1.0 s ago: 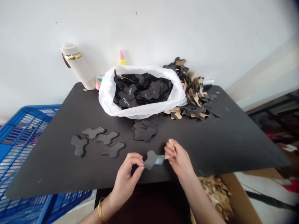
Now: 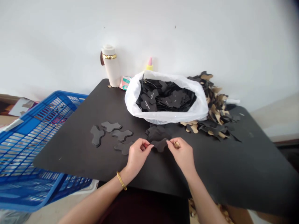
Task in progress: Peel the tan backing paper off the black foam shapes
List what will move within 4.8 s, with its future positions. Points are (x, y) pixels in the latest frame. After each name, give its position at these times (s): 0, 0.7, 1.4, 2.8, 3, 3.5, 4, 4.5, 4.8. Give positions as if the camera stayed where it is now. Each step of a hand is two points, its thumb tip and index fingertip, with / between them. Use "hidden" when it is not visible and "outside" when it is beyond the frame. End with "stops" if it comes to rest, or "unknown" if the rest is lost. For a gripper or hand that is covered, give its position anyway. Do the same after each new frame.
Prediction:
black foam shape: (159, 145) (159, 143) (153, 166) hidden hidden (128, 150) stops
black foam shape: hidden hidden hidden (191, 128) (193, 130) (179, 157) (178, 166) (172, 163) (175, 171)
black foam shape: (123, 148) (123, 148) (123, 148) (123, 148) (118, 141) stops
bunch of tan backing papers: (177, 144) (174, 142) (169, 166) hidden hidden hidden (193, 173) (189, 179) (193, 177)
left hand: (151, 145)/(149, 146) (150, 142)/(148, 144) (144, 160)/(142, 163) (139, 170)/(155, 163) (134, 163)/(148, 154) (179, 155)/(177, 155) (171, 170)/(179, 157) (164, 158)/(163, 158) (168, 170)/(172, 172)
right hand: (169, 141)/(171, 146) (168, 139)/(169, 143) (164, 162)/(166, 167) (195, 134)/(194, 128) (197, 133)/(194, 130) (194, 172)/(188, 165) (182, 170)/(182, 167) (181, 173)/(178, 170) (184, 172)/(179, 172)

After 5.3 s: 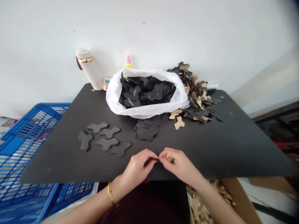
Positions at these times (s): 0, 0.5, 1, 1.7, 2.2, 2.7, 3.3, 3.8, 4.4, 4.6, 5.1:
black foam shape: (157, 159) (157, 160) (155, 157) (155, 163) (147, 153) (146, 146) (144, 137) (142, 134) (142, 149) (143, 156) (144, 157)
bunch of tan backing papers: (170, 159) (167, 158) (165, 161) (168, 153) (179, 159) (166, 150) (165, 134) (161, 133) (165, 148) (162, 156) (166, 154)
left hand: (153, 160)/(157, 159) (153, 162)/(156, 158) (150, 163)/(158, 162) (148, 172)/(153, 175) (139, 156)/(137, 159) (138, 152)/(138, 153) (140, 142)/(139, 143) (139, 139)/(138, 140) (136, 150)/(135, 153) (136, 157)/(136, 159) (137, 156)/(133, 155)
right hand: (160, 159)/(161, 164) (158, 159)/(161, 165) (157, 160)/(158, 166) (164, 144)/(161, 149) (177, 144)/(174, 144) (157, 145)/(158, 144) (156, 133)/(160, 136) (154, 131)/(158, 134) (156, 145)/(159, 151) (154, 153)/(158, 159) (156, 155)/(165, 160)

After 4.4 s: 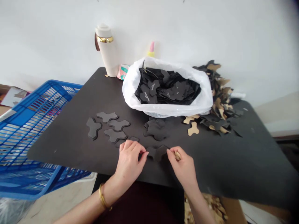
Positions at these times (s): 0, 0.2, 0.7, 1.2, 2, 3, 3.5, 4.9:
black foam shape: (157, 153) (154, 159) (154, 160) (143, 153) (128, 143) stops
black foam shape: (193, 129) (193, 129) (193, 129) (193, 129) (195, 138) (180, 162) (182, 168) (162, 137)
bunch of tan backing papers: (178, 155) (171, 162) (174, 160) (192, 145) (207, 147) (194, 167) (188, 163) (178, 142)
left hand: (146, 151)/(145, 153) (143, 156)/(143, 159) (145, 156)/(141, 154) (156, 180)/(173, 167) (163, 154)/(177, 148) (172, 159)/(174, 162) (170, 170)/(178, 174) (150, 132)/(149, 134)
right hand: (168, 150)/(169, 156) (163, 157)/(165, 163) (163, 158)/(173, 166) (185, 141)/(184, 142) (198, 138)/(196, 142) (184, 163)/(180, 166) (180, 160)/(182, 165) (170, 137)/(171, 142)

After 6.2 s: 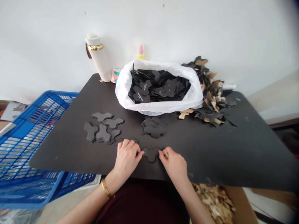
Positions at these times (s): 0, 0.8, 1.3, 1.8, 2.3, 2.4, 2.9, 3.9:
black foam shape: (151, 154) (137, 146) (129, 141) stops
black foam shape: (185, 114) (187, 113) (185, 127) (177, 141) (174, 145) (174, 146) (173, 155) (158, 141)
bunch of tan backing papers: hidden hidden hidden (195, 148) (187, 150) (187, 149) (184, 145) (179, 144)
left hand: (142, 150)/(138, 153) (145, 164)/(158, 154) (154, 145)/(164, 138) (171, 140)/(175, 132) (167, 144)/(172, 136) (167, 145)/(173, 138) (165, 159)/(170, 163) (148, 140)/(147, 141)
right hand: (161, 151)/(164, 156) (189, 121)/(186, 115) (189, 130)/(186, 129) (186, 143)/(180, 142) (181, 146)/(175, 148) (179, 148)/(176, 151) (180, 142)/(177, 145) (169, 138)/(171, 143)

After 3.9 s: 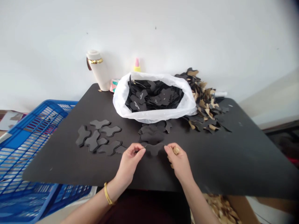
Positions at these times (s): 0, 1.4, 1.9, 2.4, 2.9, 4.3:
black foam shape: (154, 149) (148, 160) (149, 163) (149, 164) (149, 163) (122, 148)
bunch of tan backing papers: (175, 151) (167, 162) (162, 164) (165, 164) (165, 163) (189, 147)
left hand: (144, 148)/(143, 149) (139, 158)/(138, 161) (140, 161)/(140, 165) (140, 160)/(139, 164) (141, 159)/(139, 163) (144, 162)/(144, 154)
right hand: (165, 146)/(167, 150) (159, 158)/(163, 163) (159, 161)/(160, 164) (161, 162)/(162, 165) (160, 161)/(162, 165) (183, 144)/(181, 143)

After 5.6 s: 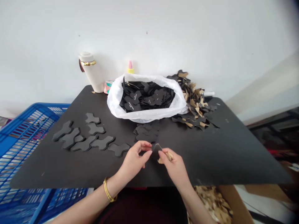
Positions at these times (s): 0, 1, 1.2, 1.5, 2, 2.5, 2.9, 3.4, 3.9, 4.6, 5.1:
black foam shape: (156, 151) (156, 164) (154, 163) (149, 155) (146, 148) (146, 139) (146, 138) (142, 157) hidden hidden (119, 147)
black foam shape: hidden hidden hidden hidden hidden hidden hidden hidden hidden (172, 134) (156, 155)
bunch of tan backing papers: (170, 156) (164, 153) (166, 156) (175, 165) (167, 151) (163, 141) (162, 139) (159, 157) (173, 151) (186, 139) (173, 158)
left hand: (152, 151)/(151, 147) (147, 169)/(152, 172) (143, 169)/(146, 172) (136, 156)/(135, 157) (138, 148)/(136, 149) (137, 138)/(136, 140) (138, 137)/(137, 140) (134, 158)/(130, 161) (152, 177)/(160, 160) (133, 157)/(140, 145) (150, 154)/(152, 154)
right hand: (159, 152)/(159, 157) (162, 148)/(162, 152) (167, 146)/(167, 149) (173, 148)/(173, 147) (158, 146)/(160, 151) (156, 138)/(159, 142) (156, 137)/(158, 140) (154, 156)/(157, 159) (165, 147)/(169, 148) (177, 136)/(178, 140) (164, 154)/(161, 155)

